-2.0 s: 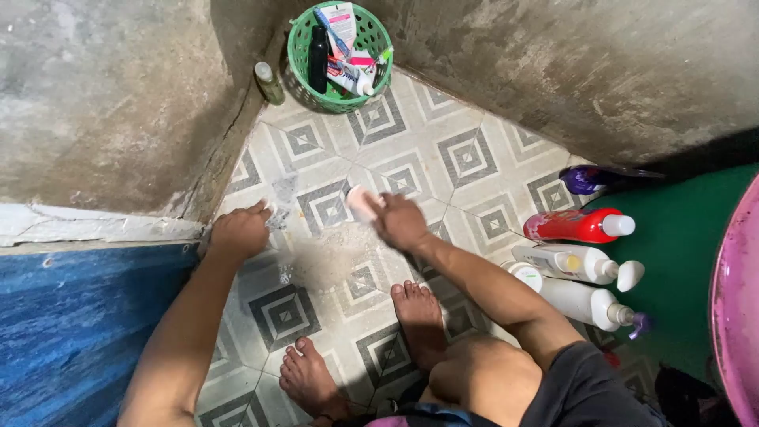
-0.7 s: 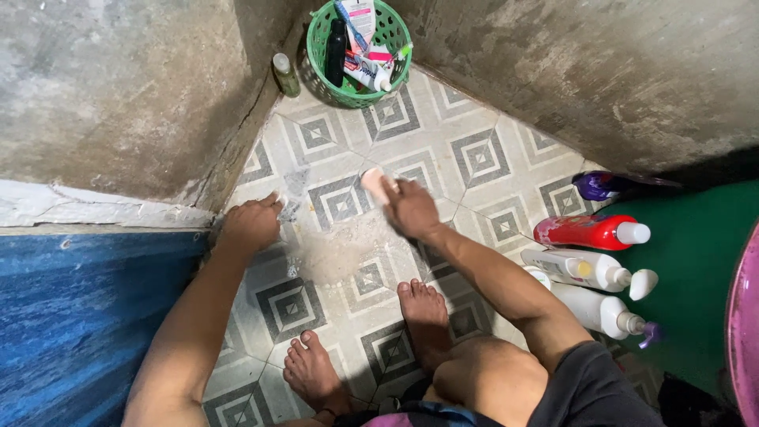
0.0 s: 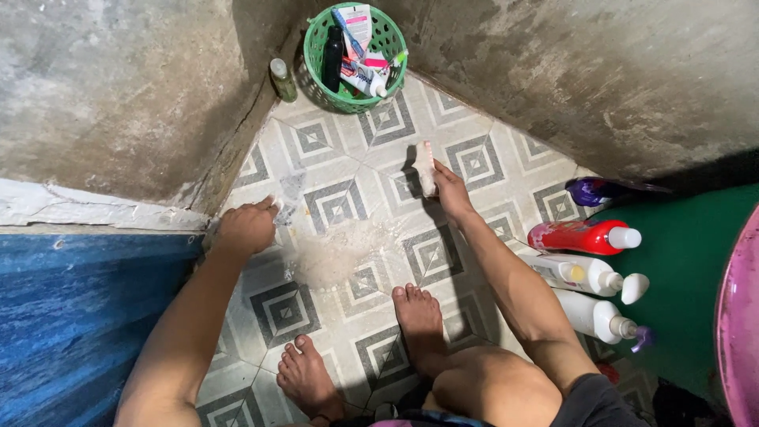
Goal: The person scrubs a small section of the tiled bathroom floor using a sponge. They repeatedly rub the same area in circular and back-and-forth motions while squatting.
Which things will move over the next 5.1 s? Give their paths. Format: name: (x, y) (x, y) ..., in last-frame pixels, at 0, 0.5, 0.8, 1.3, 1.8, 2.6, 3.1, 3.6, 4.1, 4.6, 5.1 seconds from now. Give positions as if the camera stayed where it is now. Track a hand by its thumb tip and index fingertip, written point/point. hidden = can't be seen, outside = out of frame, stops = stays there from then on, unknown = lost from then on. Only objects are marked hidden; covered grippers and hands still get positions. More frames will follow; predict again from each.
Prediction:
peach-colored scrub brush: (426, 170) (420, 164) (425, 164) (423, 144) (411, 173) (483, 176) (418, 195) (440, 174) (529, 165) (440, 122) (518, 158)
left hand: (272, 226)/(275, 210) (272, 225)/(275, 208) (272, 225)/(274, 209) (272, 225)/(275, 209) (274, 227)/(278, 210) (273, 227)/(275, 209) (272, 228)/(273, 211) (269, 236)/(273, 218) (273, 233)/(274, 218) (290, 240)/(277, 219) (284, 237)/(271, 221)
right hand: (430, 170)/(427, 159) (431, 165)/(423, 155) (438, 168)/(428, 159) (423, 163)/(442, 120) (406, 193)/(414, 160) (467, 186)/(492, 168) (413, 213)/(425, 188) (432, 189)/(449, 165) (506, 174)/(539, 168) (431, 144)/(449, 121) (500, 175)/(525, 165)

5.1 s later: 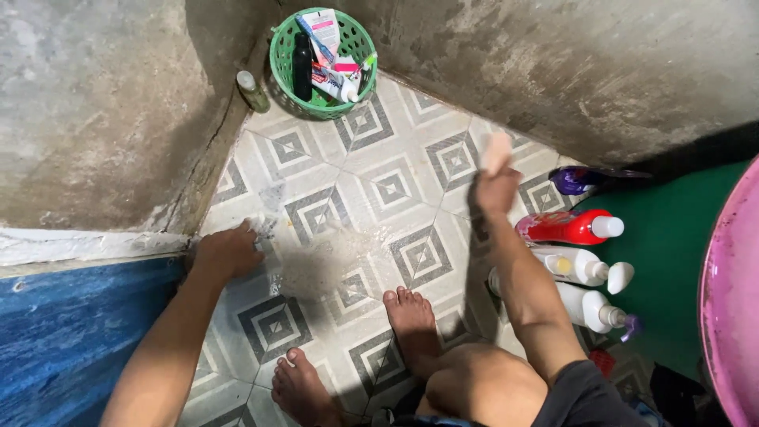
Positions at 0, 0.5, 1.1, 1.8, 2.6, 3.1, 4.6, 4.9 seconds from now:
peach-colored scrub brush: (497, 154) (388, 168) (436, 146) (482, 134) (423, 165) (392, 186) (464, 155) (442, 201)
left hand: (267, 252)/(253, 237) (265, 247)/(254, 236) (254, 247)/(251, 234) (263, 239)/(253, 227) (255, 232)/(251, 223) (260, 231)/(254, 223) (261, 224)/(256, 221) (260, 225)/(256, 220)
right hand: (480, 173)/(505, 160) (388, 195)/(399, 164) (436, 167)/(438, 141) (472, 142)/(483, 121) (433, 187)/(424, 162) (395, 207)/(383, 179) (457, 167)/(468, 143) (434, 212)/(447, 189)

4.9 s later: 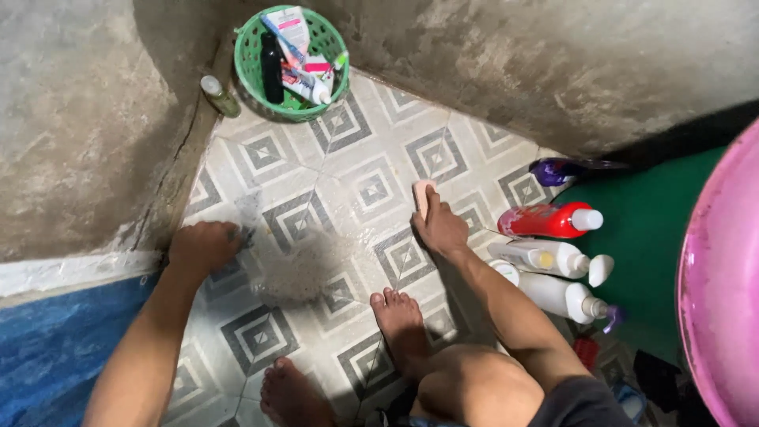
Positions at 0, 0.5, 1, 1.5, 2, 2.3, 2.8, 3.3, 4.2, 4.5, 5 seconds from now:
peach-colored scrub brush: (425, 199) (441, 138) (422, 205) (442, 130) (434, 184) (447, 131) (427, 185) (484, 141) (484, 132) (401, 104) (378, 160)
left hand: (239, 237)/(234, 232) (242, 226)/(234, 222) (241, 231)/(237, 222) (244, 230)/(237, 219) (248, 225)/(237, 221) (246, 229)/(239, 218) (244, 232)/(238, 219) (242, 237)/(238, 222) (244, 223)/(239, 216) (247, 217)/(237, 218) (252, 235)/(241, 219)
right hand: (417, 211)/(429, 187) (434, 146)/(448, 126) (409, 218)/(426, 195) (431, 139)/(450, 123) (428, 194)/(440, 174) (440, 140)/(454, 121) (423, 198)/(434, 174) (473, 151)/(490, 135) (470, 137)/(493, 129) (390, 115)/(409, 97) (381, 175)/(375, 148)

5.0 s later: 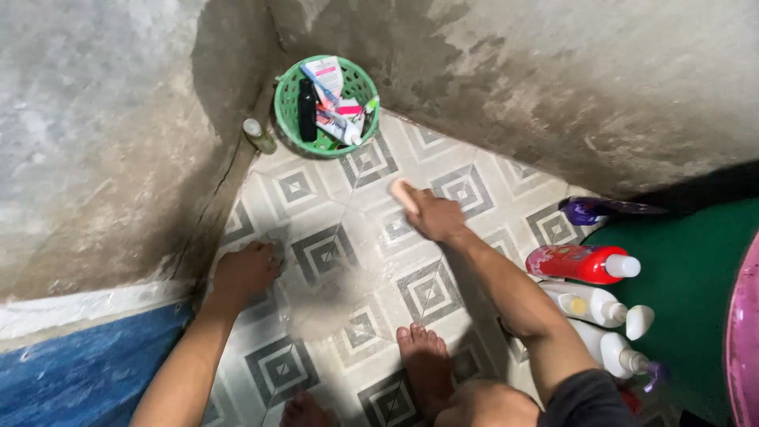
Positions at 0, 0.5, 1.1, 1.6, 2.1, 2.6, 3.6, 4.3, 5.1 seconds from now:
peach-colored scrub brush: (406, 197) (393, 146) (389, 206) (393, 206) (436, 193) (306, 247) (258, 301) (222, 264) (227, 257)
left hand: (280, 265)/(271, 249) (286, 278)/(271, 259) (284, 282)/(269, 262) (280, 280)/(275, 260) (271, 292)/(270, 269) (253, 285)/(256, 274) (238, 295)/(236, 296) (240, 328)/(244, 307) (236, 327)/(244, 307)
right hand: (408, 212)/(403, 185) (385, 160)/(394, 137) (387, 224)/(386, 197) (385, 225)/(391, 191) (428, 206)/(445, 181) (306, 274)/(303, 236) (269, 321)/(245, 297) (237, 282)/(211, 262) (246, 274)/(224, 252)

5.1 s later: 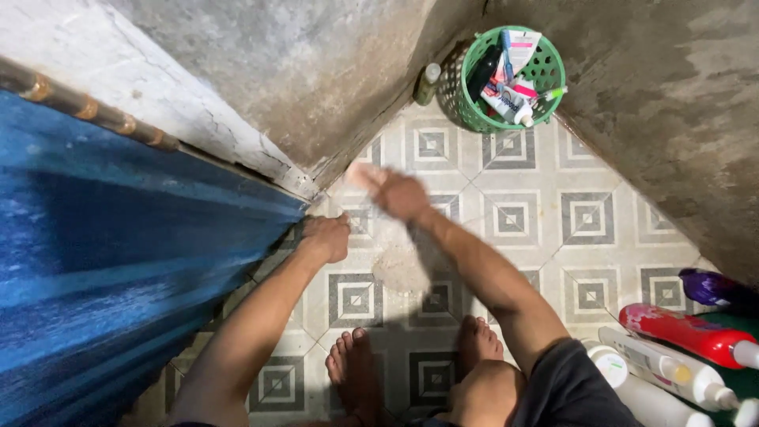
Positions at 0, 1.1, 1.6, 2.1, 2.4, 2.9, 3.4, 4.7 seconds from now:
peach-colored scrub brush: (366, 179) (377, 168) (502, 158) (425, 175) (471, 168) (467, 200) (533, 142) (481, 215)
left hand: (338, 245)/(345, 231) (346, 239)/(341, 225) (348, 257)/(347, 230) (346, 250)/(344, 228) (352, 253)/(346, 230) (376, 220)/(373, 207) (392, 221)/(393, 198) (403, 215)/(389, 190)
right hand: (377, 202)/(364, 174) (377, 185)/(371, 159) (485, 170)/(502, 146) (421, 198)/(421, 165) (471, 188)/(471, 158) (461, 216)/(461, 184) (523, 159)/(532, 130) (479, 232)/(472, 203)

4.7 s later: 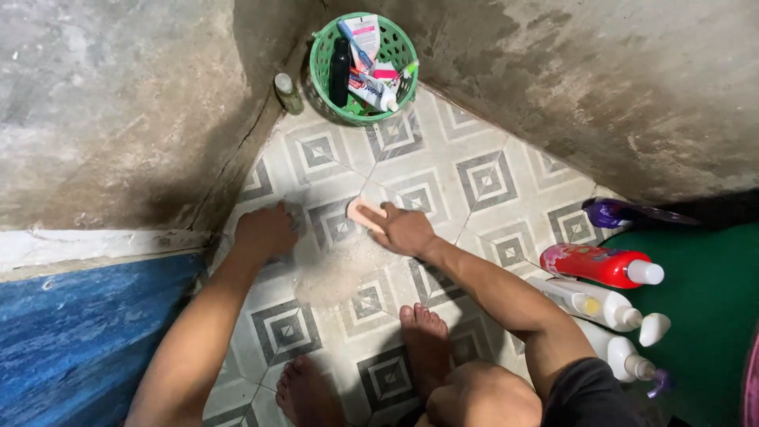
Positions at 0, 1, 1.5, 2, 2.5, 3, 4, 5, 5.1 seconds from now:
peach-colored scrub brush: (369, 216) (405, 137) (396, 205) (522, 181) (391, 225) (529, 192) (540, 176) (505, 182) (489, 190)
left hand: (296, 237)/(280, 213) (300, 240)/(284, 209) (296, 241)/(291, 219) (299, 241)/(292, 218) (294, 242)/(292, 218) (296, 211)/(296, 206) (278, 236)/(278, 211) stops
right hand: (370, 233)/(357, 206) (402, 155)/(404, 124) (396, 224)/(397, 193) (504, 190)/(537, 178) (392, 242)/(400, 211) (515, 200)/(546, 189) (525, 187)/(554, 178) (494, 198)/(519, 181) (476, 209)/(501, 189)

